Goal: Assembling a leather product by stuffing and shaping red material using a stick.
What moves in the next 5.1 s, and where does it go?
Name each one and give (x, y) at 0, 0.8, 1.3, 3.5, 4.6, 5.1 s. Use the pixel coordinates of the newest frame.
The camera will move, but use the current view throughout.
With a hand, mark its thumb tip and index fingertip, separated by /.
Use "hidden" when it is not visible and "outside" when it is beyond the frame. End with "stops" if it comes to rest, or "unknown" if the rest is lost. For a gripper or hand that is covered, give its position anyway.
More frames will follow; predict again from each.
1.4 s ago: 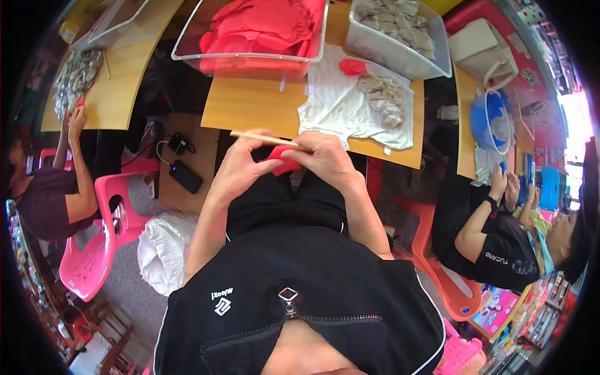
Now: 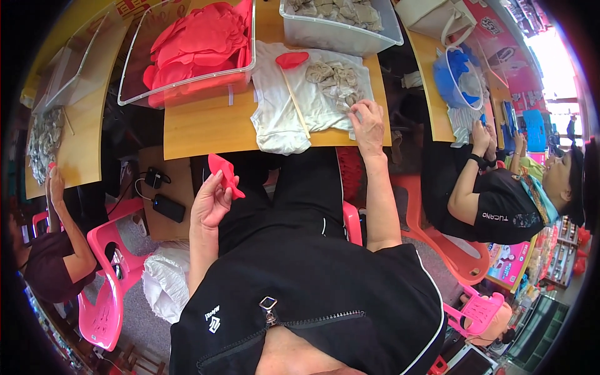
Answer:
red leather piece: (224, 174) (225, 179) (230, 181) (231, 177) (227, 165) (232, 164)
beige fabric piece: hidden (324, 118) (322, 117) (316, 118) (256, 166) (259, 167)
left hand: (217, 173)/(224, 167) (218, 178)/(226, 172) (223, 179)/(231, 174) (225, 175)/(232, 170) (221, 164)/(226, 158) (238, 170)/(227, 161)
right hand: (351, 117)/(356, 111) (335, 115)/(336, 101) (333, 121)/(328, 110) (315, 109)/(314, 102) (245, 163)/(244, 158) (248, 160)/(248, 156)

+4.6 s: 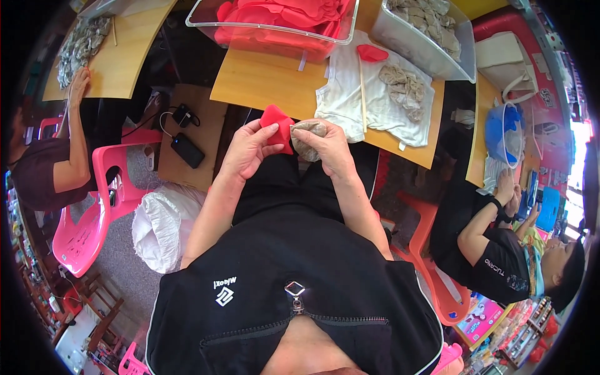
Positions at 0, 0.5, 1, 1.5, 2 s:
left hand: (273, 123)/(278, 120) (289, 137)/(280, 123) (284, 134)/(283, 130) (286, 131)/(282, 116) (292, 135)/(286, 117)

